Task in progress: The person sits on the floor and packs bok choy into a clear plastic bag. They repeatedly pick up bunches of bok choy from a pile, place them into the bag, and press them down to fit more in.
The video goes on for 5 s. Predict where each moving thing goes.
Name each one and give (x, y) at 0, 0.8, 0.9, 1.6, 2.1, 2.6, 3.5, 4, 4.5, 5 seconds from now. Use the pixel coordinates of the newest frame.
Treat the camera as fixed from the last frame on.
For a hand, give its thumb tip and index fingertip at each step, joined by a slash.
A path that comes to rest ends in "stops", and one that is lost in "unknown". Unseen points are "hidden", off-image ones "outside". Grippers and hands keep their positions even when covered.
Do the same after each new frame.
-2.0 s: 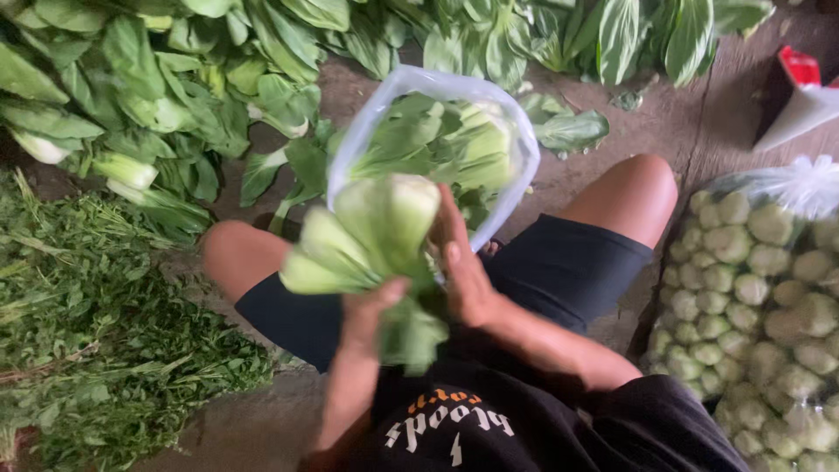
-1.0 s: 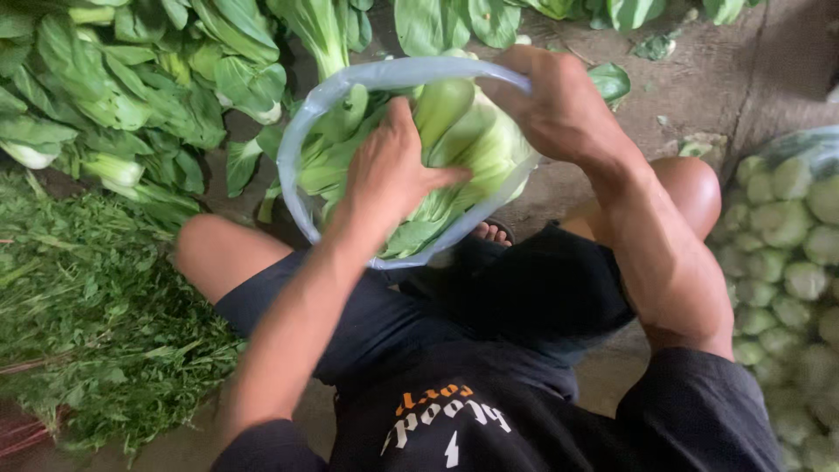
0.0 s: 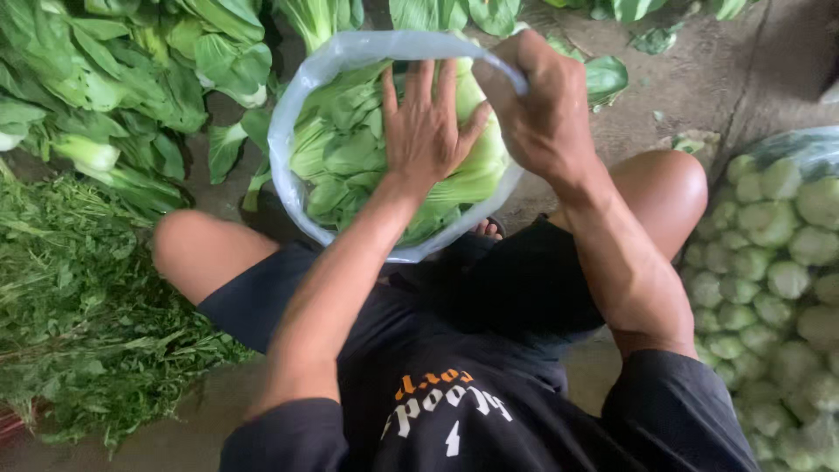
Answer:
clear plastic bag: (396, 144) (420, 163) (418, 163) (407, 146) (449, 156) (408, 158) (455, 111) stops
bunch of bok choy: hidden hidden hidden outside outside (307, 26) (149, 200) (92, 197) (113, 215) (105, 195)
left hand: (493, 106)/(459, 42) (456, 209)/(453, 199) (459, 212)/(455, 198) (370, 168)/(354, 155) (311, 211)/(295, 198) (310, 191)/(299, 156) (139, 182)/(118, 161) (150, 186)/(118, 153) (112, 235)/(101, 208) (132, 216)/(125, 179)
right hand: (482, 75)/(496, 74) (449, 253)/(460, 231) (436, 262)/(447, 249) (532, 112)/(552, 87) (571, 124)/(587, 109) (304, 27)/(282, 38) (160, 45)/outside (4, 179)/(10, 147) (210, 65)/outside (33, 173)/(24, 85)

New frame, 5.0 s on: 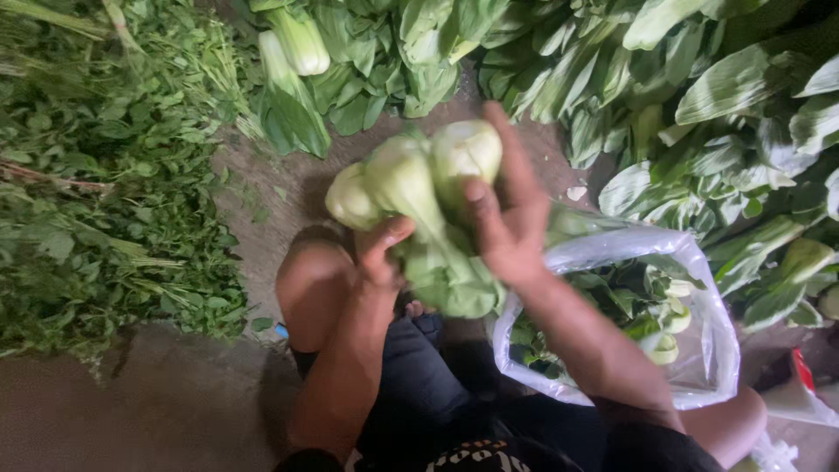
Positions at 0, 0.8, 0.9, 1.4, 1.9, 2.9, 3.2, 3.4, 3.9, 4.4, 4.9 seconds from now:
clear plastic bag: (619, 312) (619, 312) (619, 312) (619, 312) (619, 312) (619, 312) (619, 312) (585, 288) (588, 290) (596, 290) (610, 298)
bunch of bok choy: (422, 203) (372, 244) (380, 230) (558, 327) (640, 411) (669, 423) (686, 418) (711, 385) (549, 302) (559, 310) (561, 334)
left hand: (403, 224)/(407, 183) (350, 257)/(360, 206) (345, 248)/(350, 193) (519, 305)/(521, 237) (585, 397)/(577, 335) (628, 429)/(627, 372) outside/(665, 402) (568, 334)/(551, 281) (544, 247)/(536, 237) (599, 227)/(600, 210) (597, 241)/(594, 215)
right hand: (464, 183)/(491, 109) (476, 26)/(474, 20) (508, 47)/(530, 22) (665, 385)/(711, 274) (674, 420)/(785, 437) (736, 471)/(783, 414) (624, 461)/(726, 406) (666, 428)/(747, 371) (557, 345)/(593, 252) (579, 259)/(579, 237) (547, 292)/(571, 247)

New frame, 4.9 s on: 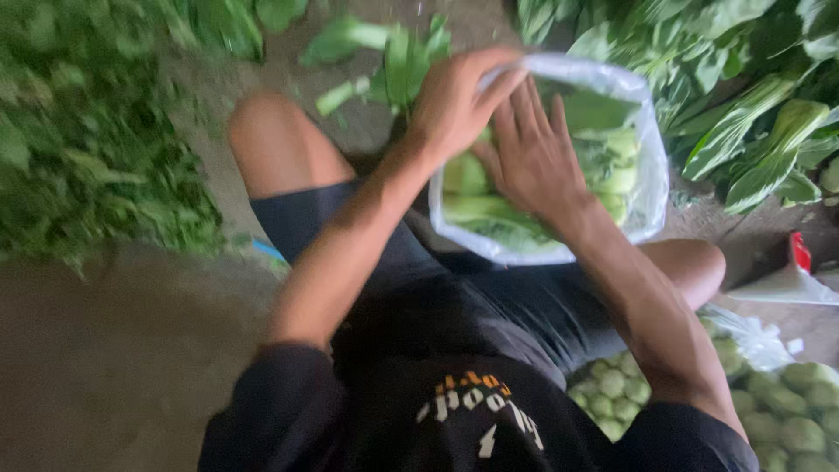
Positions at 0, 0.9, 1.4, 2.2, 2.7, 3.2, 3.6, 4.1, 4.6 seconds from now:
clear plastic bag: (551, 160) (539, 172) (548, 191) stops
bunch of bok choy: (485, 190) (501, 165) (519, 184) (519, 184) (519, 184) (519, 184) (519, 184) hidden hidden
bunch of bok choy: (734, 128) (734, 128) (734, 128) (734, 128) (736, 135) (711, 193) (811, 152) outside hidden
left hand: (513, 82)/(512, 56) (427, 214)/(416, 206) (462, 251)/(500, 175) (435, 187)/(421, 127) (713, 258)/(711, 232) (724, 203)/(716, 173) (812, 182)/(779, 127) outside unknown
right hand: (469, 149)/(490, 96) (457, 224)/(468, 180) (616, 235)/(647, 228) outside (711, 133)/(754, 138) (768, 152)/outside (816, 175)/outside outside unknown

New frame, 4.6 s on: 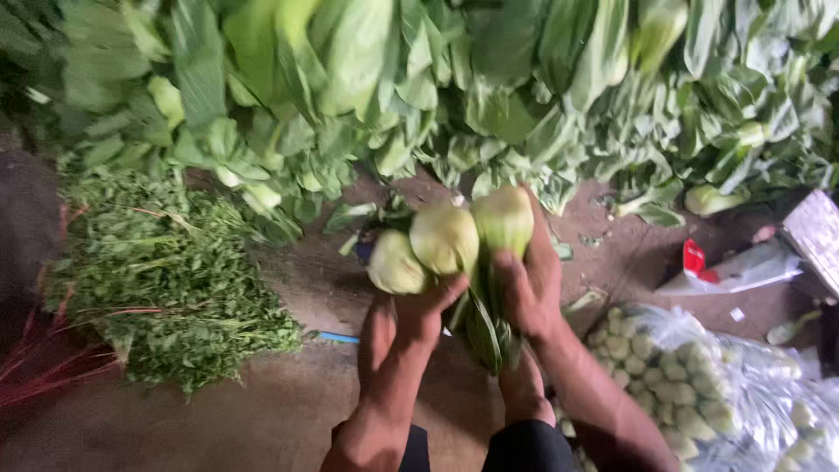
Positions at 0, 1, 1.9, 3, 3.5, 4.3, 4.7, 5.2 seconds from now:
clear plastic bag: (470, 281) (470, 281) (470, 281) (470, 281) (458, 294) (478, 296) stops
bunch of bok choy: (456, 256) (312, 350) (477, 375) (453, 333) (483, 315) (487, 317) (497, 323) (492, 313)
left hand: (469, 268)/(446, 225) (302, 318)/(297, 267) (461, 392)/(444, 348) (446, 368)/(436, 335) (454, 332)/(461, 294) (487, 285)/(486, 271) (491, 289)/(482, 278) (481, 330)/(484, 322)

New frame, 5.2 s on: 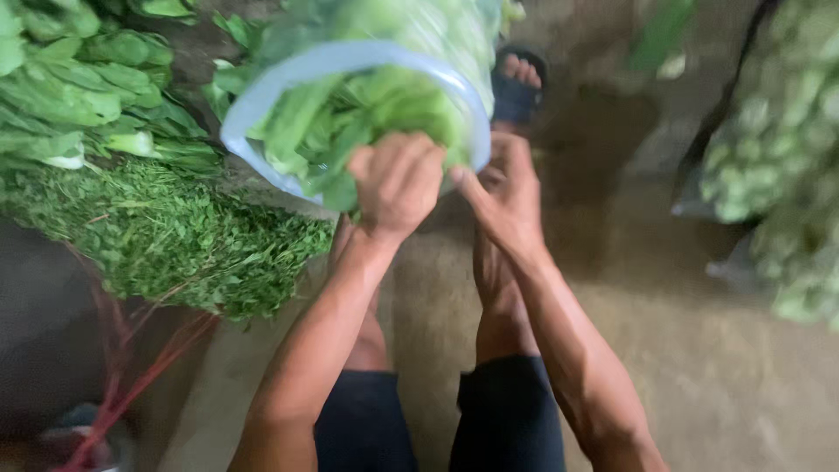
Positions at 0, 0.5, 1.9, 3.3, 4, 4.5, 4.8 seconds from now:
clear plastic bag: (367, 105) (365, 105) (324, 105) outside (149, 56) stops
bunch of bok choy: (400, 118) (393, 136) (421, 121) outside hidden hidden hidden
bunch of bok choy: hidden hidden hidden hidden (81, 178) (156, 169) (136, 248)
left hand: (437, 142)/(432, 125) (429, 165)/(422, 138) (445, 60)/(422, 15) (244, 28)/(218, 2) (81, 172)/(79, 167) (148, 147)/(125, 149) (131, 250)/(126, 209)
right hand: (460, 158)/(487, 134) (436, 197)/(444, 197) (400, 17)/(413, 25) (398, 48)/outside (116, 170)/(107, 161) (124, 153)/(88, 127) (4, 219)/outside

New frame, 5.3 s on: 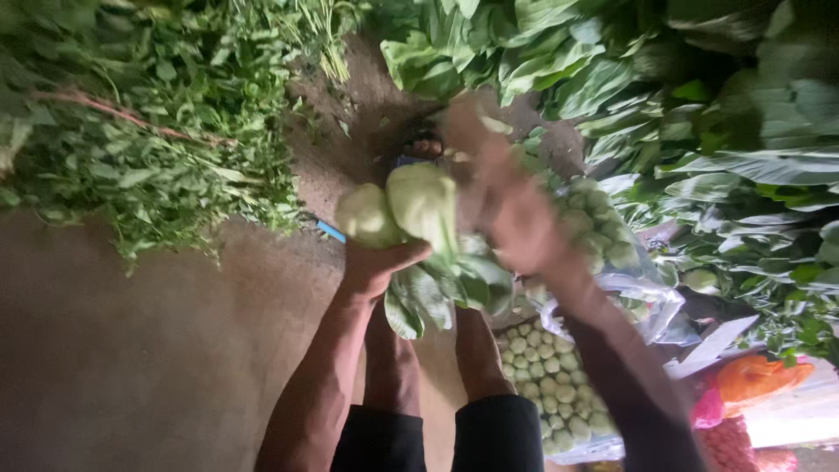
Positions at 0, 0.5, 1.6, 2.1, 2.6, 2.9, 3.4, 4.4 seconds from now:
clear plastic bag: (616, 269) (616, 269) (616, 269) (616, 269) (616, 269) (616, 269) (616, 269) (634, 344)
bunch of bok choy: (413, 236) (363, 227) (520, 303) (395, 312) (378, 309) (443, 322) (618, 411) (581, 304)
left hand: (430, 252)/(416, 198) (385, 249)/(349, 185) (492, 324)/(478, 271) (403, 293)/(398, 248) (365, 289)/(365, 248) (440, 322)/(441, 283) (595, 410)/(591, 394) (558, 286)/(560, 271)
right hand: (489, 128)/(512, 74) outside (610, 365)/(669, 246) (588, 198)/(676, 85) (753, 30)/outside (791, 352)/(817, 303) outside/(698, 426) (575, 326)/(624, 293)

